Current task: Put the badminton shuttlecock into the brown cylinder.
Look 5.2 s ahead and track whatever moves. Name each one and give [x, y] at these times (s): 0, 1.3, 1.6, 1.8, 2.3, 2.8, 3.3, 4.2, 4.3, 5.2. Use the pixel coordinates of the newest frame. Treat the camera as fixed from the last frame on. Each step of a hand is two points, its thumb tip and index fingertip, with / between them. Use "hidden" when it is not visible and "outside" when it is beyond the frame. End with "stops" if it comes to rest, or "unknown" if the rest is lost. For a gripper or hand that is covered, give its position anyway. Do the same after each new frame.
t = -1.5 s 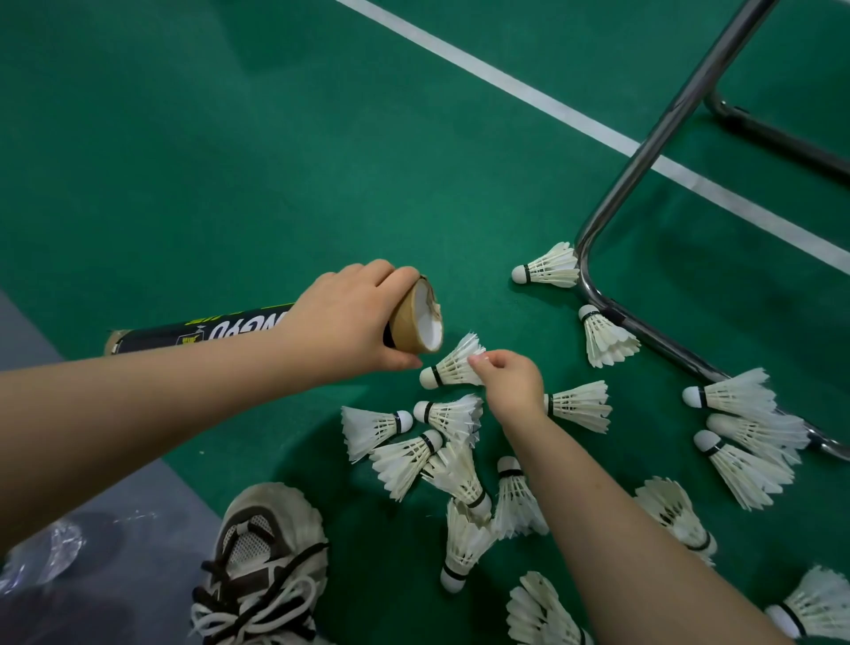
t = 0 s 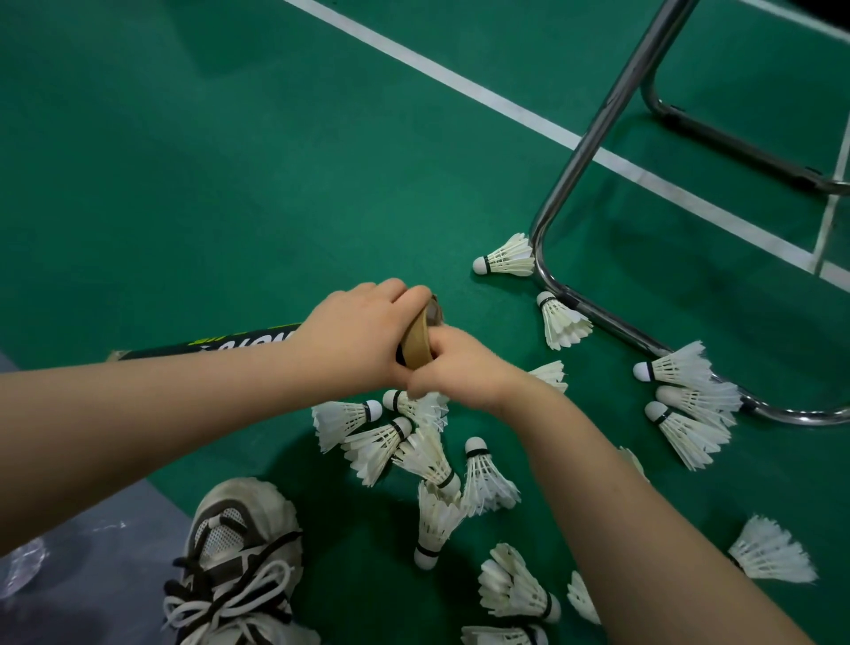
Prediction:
black shuttlecock tube with brown rim: [276, 343] [202, 377] [214, 375] [222, 376] [220, 373] [153, 377] [122, 386] [204, 379] [210, 379] [435, 390]
white feather shuttlecock: [420, 408] [425, 335] [431, 348] [408, 368] hidden hidden hidden hidden hidden hidden
white feather shuttlecock: [343, 420] [343, 420] [343, 420] [343, 420] [343, 420] [343, 420] [338, 404] [401, 344] [400, 340] hidden
left hand: [426, 376]/[428, 305] [377, 405]/[368, 330] [386, 405]/[379, 328] [400, 410]/[395, 328] [389, 404]/[388, 337] [324, 393]/[311, 313] [299, 396]/[284, 316] [361, 405]/[352, 325] [368, 407]/[359, 326] [456, 446]/[455, 359]
right hand: [406, 393]/[419, 378] [458, 335]/[451, 354] [467, 338]/[472, 366] [421, 360]/[420, 387] [343, 339]/[337, 382] [354, 407]/[343, 363] [328, 412]/[335, 368] [431, 320]/[413, 334] [428, 315]/[409, 334] [453, 419]/[428, 396]

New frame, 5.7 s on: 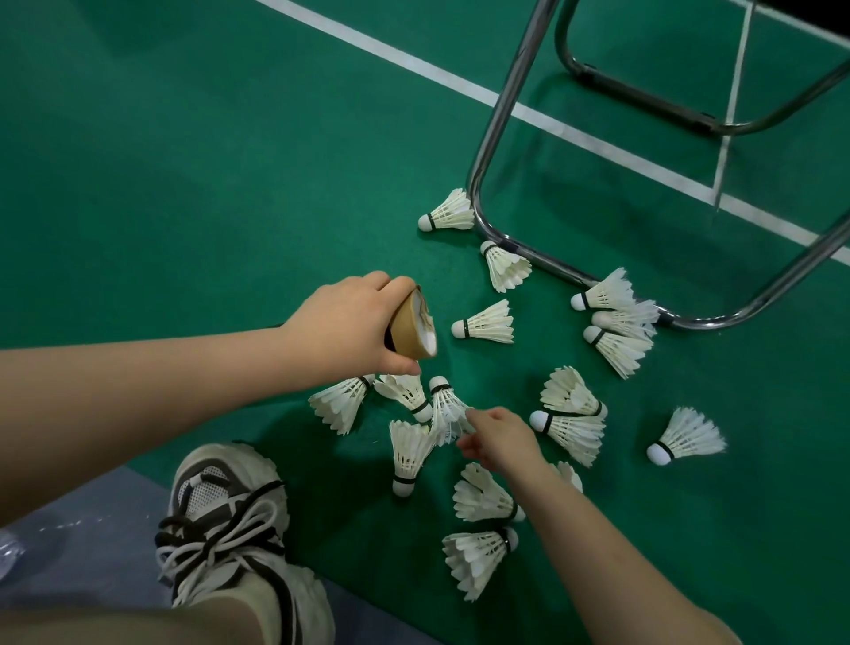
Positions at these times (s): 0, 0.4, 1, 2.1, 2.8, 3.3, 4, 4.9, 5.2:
black shuttlecock tube with brown rim: [406, 324] [413, 329] [421, 333] [335, 353] [453, 391] [447, 391] [468, 399] [548, 392] [564, 390]
white feather shuttlecock: [449, 411] [449, 405] [493, 347] hidden hidden hidden hidden hidden hidden
white feather shuttlecock: [477, 557] [477, 557] [477, 557] [477, 557] [477, 557] [463, 562] [512, 429] [479, 435] [479, 435]
left hand: [425, 368]/[415, 286] [432, 370]/[422, 292] [436, 377]/[427, 301] [476, 424]/[482, 339] [460, 443]/[468, 350] [452, 441]/[459, 351] [476, 453]/[483, 363] [560, 446]/[569, 357] [575, 442]/[585, 354]
right hand: [467, 409]/[464, 427] [450, 399]/[453, 426] [509, 355]/[512, 372] [517, 371]/[505, 361] [464, 484]/[451, 452] [478, 599]/[446, 552] [517, 451]/[495, 405] [617, 413]/[617, 404] [709, 418]/[732, 403]

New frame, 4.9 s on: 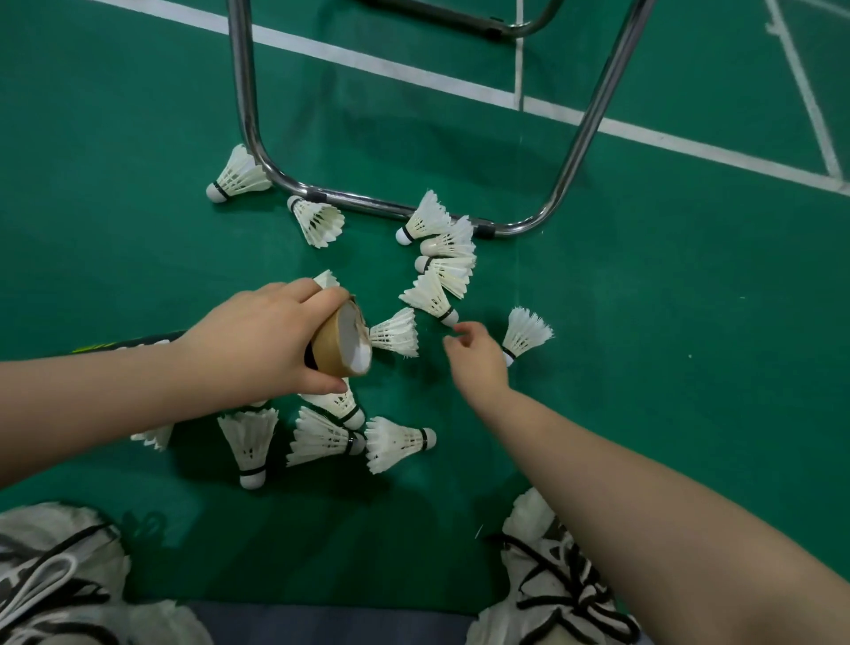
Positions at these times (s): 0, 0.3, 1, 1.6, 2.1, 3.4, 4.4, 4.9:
black shuttlecock tube with brown rim: [337, 339] [357, 332] [353, 309] [177, 300] [345, 237] [216, 250] stops
white feather shuttlecock: [525, 334] [516, 337] [422, 292] hidden hidden hidden hidden hidden
white feather shuttlecock: [450, 241] [450, 241] [450, 241] [450, 241] [454, 240] [361, 249] hidden hidden
white feather shuttlecock: [424, 219] [424, 219] [424, 219] [424, 219] [424, 219] [424, 219] [440, 243] [418, 223]
left hand: [358, 390]/[356, 297] [376, 380]/[375, 289] [375, 356]/[365, 272] [369, 339]/[359, 265] [361, 279]/[347, 202] [364, 287]/[351, 219] stops
right hand: [450, 335]/[455, 327] [531, 314]/[550, 294] [443, 267]/[439, 279] [308, 331]/[320, 334] [477, 229]/[471, 231] [375, 264]/[339, 257] [456, 236]/[459, 241] [439, 216]/[442, 219]

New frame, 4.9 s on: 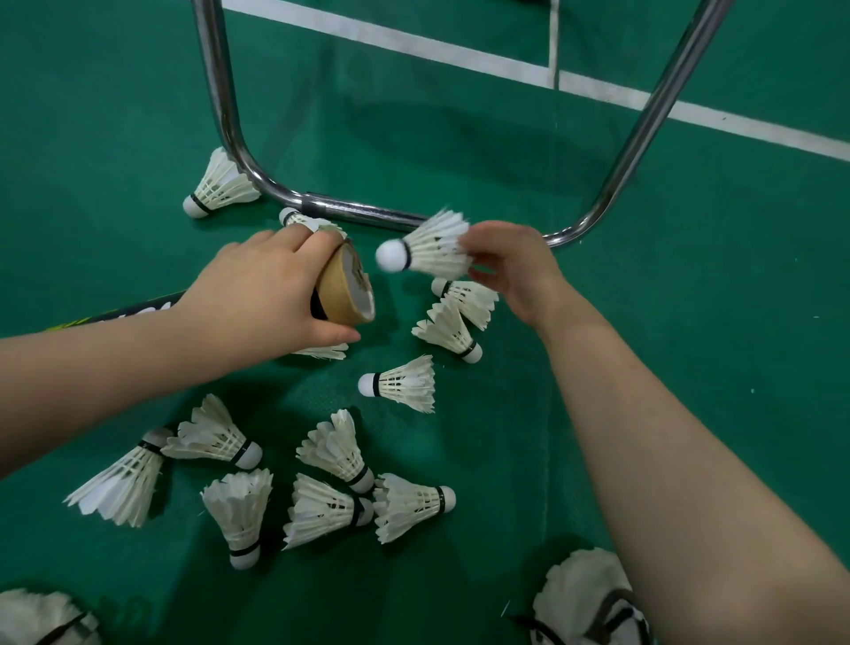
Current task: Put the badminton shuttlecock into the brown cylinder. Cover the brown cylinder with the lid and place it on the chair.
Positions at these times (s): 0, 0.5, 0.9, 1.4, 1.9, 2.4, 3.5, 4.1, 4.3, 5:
black shuttlecock tube with brown rim: [173, 306] [144, 322] [97, 342] [60, 130] hidden hidden outside hidden hidden hidden
left hand: [362, 339]/[342, 244] [356, 351]/[332, 250] [352, 365]/[324, 248] [105, 228]/[114, 65] unknown
right hand: [454, 243]/[458, 248] [347, 335]/[335, 332] [267, 363]/[305, 372] outside/[46, 249] unknown

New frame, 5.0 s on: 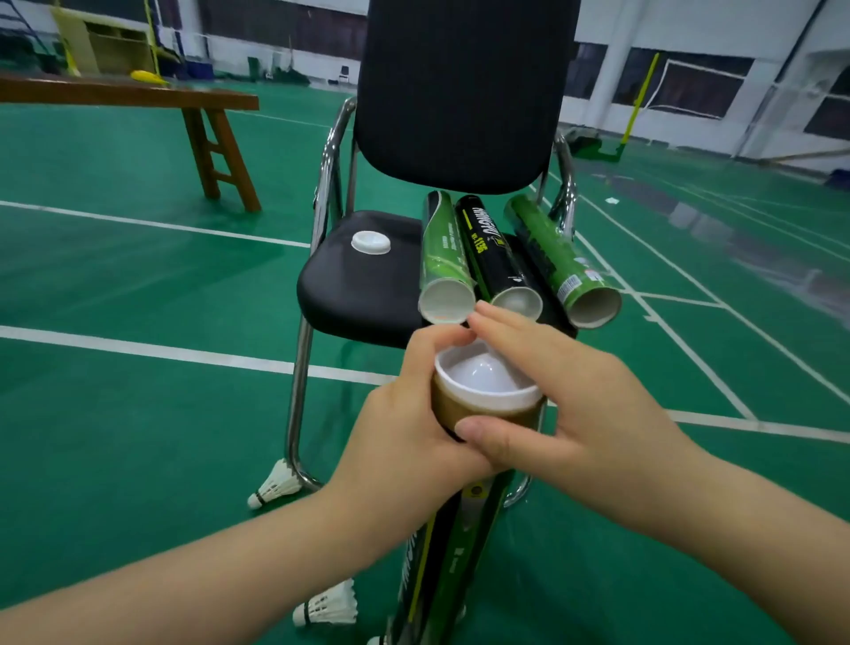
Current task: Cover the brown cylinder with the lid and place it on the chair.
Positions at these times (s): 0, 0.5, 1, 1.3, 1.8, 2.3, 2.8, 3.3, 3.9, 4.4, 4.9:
black shuttlecock tube with brown rim: [458, 532] [632, 623] [618, 644] [600, 642] [594, 632] [581, 616] [589, 632] outside outside hidden [842, 129]
white plastic lid: [487, 374] [648, 449] [623, 514] [605, 519] [588, 523] [579, 529] [588, 534] [599, 568] [824, 618] hidden outside
left hand: [520, 457]/[486, 339] [688, 550]/[622, 417] [666, 560]/[626, 485] [634, 545]/[602, 482] [606, 551]/[582, 489] [551, 478]/[581, 483] [554, 484]/[574, 463] [585, 501]/[608, 521] outside/[812, 499] unknown
right hand: [459, 433]/[452, 304] [644, 459]/[632, 348] [626, 479]/[610, 465] [611, 494]/[593, 472] [587, 506]/[573, 477] [583, 482]/[575, 479] [591, 488]/[580, 469] [567, 502]/[548, 527] [722, 544]/[605, 526] unknown

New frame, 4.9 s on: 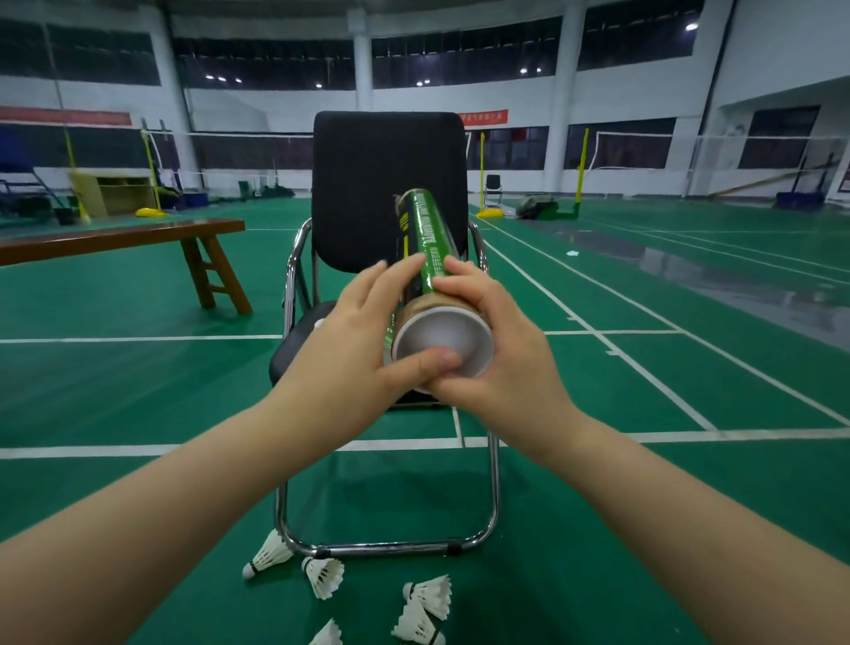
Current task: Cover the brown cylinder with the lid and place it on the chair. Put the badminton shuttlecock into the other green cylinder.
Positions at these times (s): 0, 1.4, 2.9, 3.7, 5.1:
black shuttlecock tube with brown rim: [429, 259] [441, 320] [438, 326] [438, 326] hidden
white plastic lid: [442, 346] [451, 361] [455, 362] [455, 362] hidden
green open shuttlecock tube: [475, 318] [475, 318] [520, 253] [183, 426] [163, 600]
left hand: [479, 358]/[436, 239] [442, 355]/[445, 328] [581, 310]/[598, 240] [251, 476]/[259, 386] [244, 614]/[239, 557]
right hand: [412, 371]/[428, 283] [466, 378]/[468, 328] [560, 304]/[610, 235] [208, 474]/[241, 395] [306, 564]/[309, 554]

